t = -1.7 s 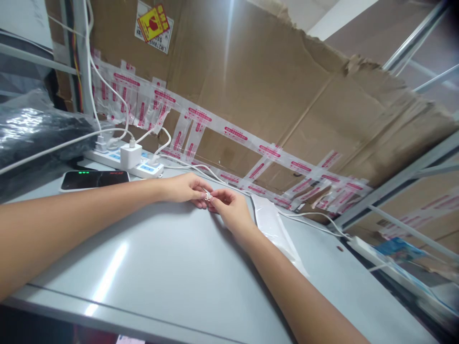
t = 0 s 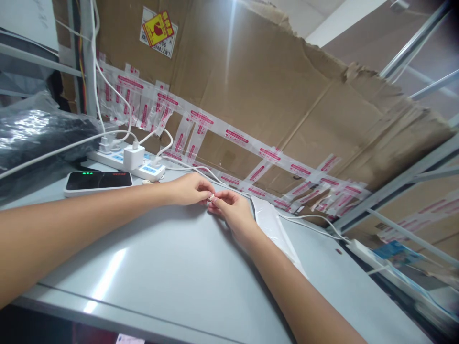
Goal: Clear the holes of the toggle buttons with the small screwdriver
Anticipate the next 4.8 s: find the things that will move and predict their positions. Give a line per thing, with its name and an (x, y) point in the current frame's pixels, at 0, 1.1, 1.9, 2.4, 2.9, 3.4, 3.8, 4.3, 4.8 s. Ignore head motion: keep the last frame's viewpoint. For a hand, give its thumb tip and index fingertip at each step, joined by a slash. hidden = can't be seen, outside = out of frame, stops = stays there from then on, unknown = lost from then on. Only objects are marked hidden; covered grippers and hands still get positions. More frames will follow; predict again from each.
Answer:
small white toggle button: (212, 198) (213, 190) (208, 186) (210, 185) (211, 188) (210, 189) (212, 192) (212, 196) (209, 199)
left hand: (210, 197)/(216, 203) (212, 195)/(214, 193) (210, 188)/(212, 186) (212, 189)/(212, 186) (211, 192)/(213, 190) (211, 193)/(213, 193) (212, 196)/(216, 196) (206, 198)/(213, 201) (206, 200)/(212, 202)
right hand: (208, 198)/(216, 197) (230, 205)/(235, 197) (218, 200)/(216, 209) (219, 200)/(217, 207) (218, 201)/(218, 210) (218, 202)/(219, 213) (218, 203)/(218, 214) (221, 209)/(220, 219) (219, 212)/(220, 222)

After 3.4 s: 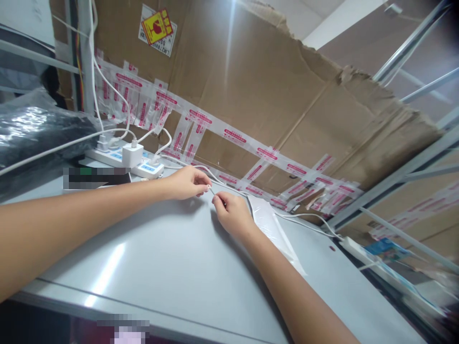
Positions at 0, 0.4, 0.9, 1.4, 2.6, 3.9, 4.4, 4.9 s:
small white toggle button: (209, 187) (210, 191) (210, 195) (207, 197) (211, 186) (215, 196) (214, 185) (215, 186)
left hand: (209, 191)/(211, 191) (210, 194)/(214, 195) (205, 197)/(211, 199) (205, 198)/(210, 201) (216, 189)/(211, 189) (219, 202)/(218, 200) (217, 187)/(217, 187) (217, 189)/(218, 188)
right hand: (216, 200)/(217, 211) (216, 201)/(216, 212) (219, 207)/(218, 217) (217, 210)/(218, 220) (218, 200)/(217, 208) (217, 198)/(220, 204) (221, 196)/(217, 206) (218, 197)/(214, 209)

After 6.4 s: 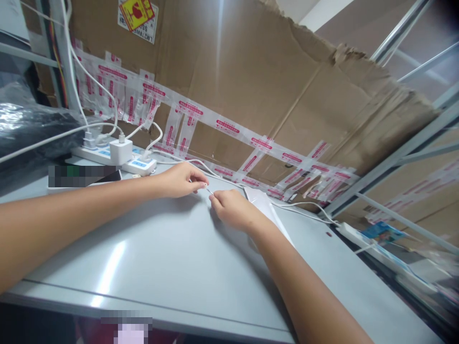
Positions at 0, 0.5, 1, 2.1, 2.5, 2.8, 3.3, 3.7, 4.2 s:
small screwdriver with bluish handle: (210, 193) (224, 185) (223, 182) (212, 189) (221, 179) (214, 185) (212, 187) (214, 185) hidden
small white toggle button: (207, 185) (210, 184) (209, 181) (210, 182) (205, 177) (208, 178) (208, 179) (211, 178) (214, 179)
left hand: (206, 187)/(209, 189) (211, 188)/(213, 190) (212, 184)/(210, 185) (212, 186)/(209, 188) (210, 179)/(206, 179) (214, 183)/(210, 181) (212, 182)/(211, 182) (215, 181)/(212, 182) (216, 177)/(212, 179)
right hand: (212, 197)/(216, 212) (207, 186)/(213, 193) (215, 186)/(214, 195) (213, 193)/(214, 203) (224, 180)/(221, 195) (218, 191)/(214, 202) stops

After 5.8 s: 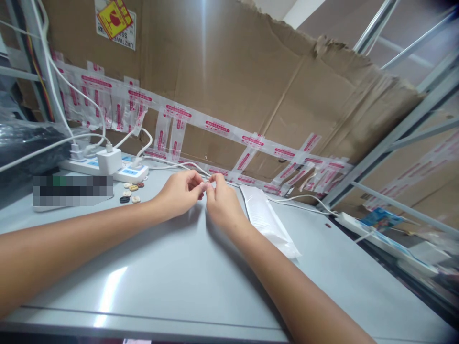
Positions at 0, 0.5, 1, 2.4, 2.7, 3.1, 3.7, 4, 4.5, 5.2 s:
small screwdriver with bluish handle: hidden (225, 219) (226, 220) (214, 201) (231, 230) stops
small white toggle button: (205, 184) (203, 185) (205, 187) hidden hidden hidden (199, 204) stops
left hand: (208, 187)/(205, 191) (208, 187)/(202, 190) (207, 189)/(209, 188) (175, 185)/(175, 186) (179, 190)/(177, 192) (190, 193)/(189, 195) (190, 185)/(197, 189) (176, 175)/(172, 177) (191, 190)/(181, 188) (197, 172)/(174, 176)
right hand: (209, 185)/(206, 187) (211, 182)/(203, 186) (211, 186)/(208, 189) (219, 205)/(217, 210) (223, 200)/(222, 202) (204, 196)/(201, 190) (208, 193)/(202, 191) (211, 193)/(206, 191) (220, 195)/(215, 196) (213, 190)/(213, 190)

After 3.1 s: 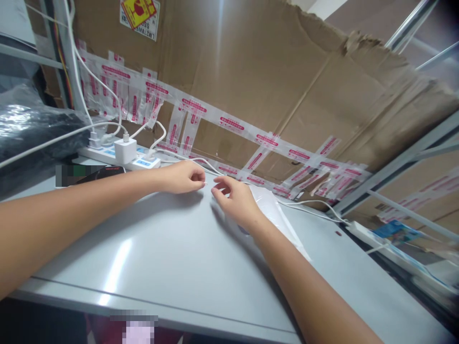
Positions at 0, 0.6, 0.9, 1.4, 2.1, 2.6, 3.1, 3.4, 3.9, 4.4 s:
left hand: (201, 187)/(200, 190) (203, 179)/(209, 184) (191, 168)/(187, 170) (203, 184)/(192, 182) (211, 166)/(188, 169) (185, 190)/(191, 190) (181, 192)/(179, 195) (186, 194)/(180, 195) (199, 190)/(202, 190) (207, 190)/(208, 185)
right hand: (215, 191)/(212, 185) (219, 188)/(213, 187) (222, 189)/(217, 187) (230, 192)/(226, 193) (224, 186)/(224, 186) (222, 188)/(221, 189) (220, 190)/(219, 190) (220, 185)/(221, 186) (212, 184)/(219, 184) (208, 189)/(214, 188)

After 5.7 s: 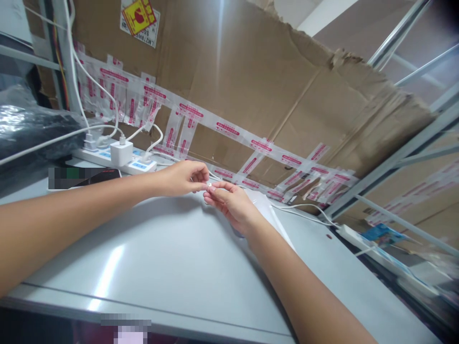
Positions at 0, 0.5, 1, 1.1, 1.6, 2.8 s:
small white toggle button: hidden (208, 200) (203, 196) (205, 184) (209, 179) (211, 182)
small white toggle button: (209, 183) (219, 180) (220, 179) (220, 179) (214, 183) (215, 184)
left hand: (209, 188)/(206, 184) (210, 202)/(210, 203) (205, 198)/(205, 197) (207, 189)/(206, 188) (213, 182)/(214, 182) (214, 186)/(215, 184)
right hand: (208, 188)/(212, 187) (217, 183)/(222, 183) (218, 182)/(223, 180) (218, 181)/(222, 180) (211, 184)/(214, 185) (210, 186)/(211, 187)

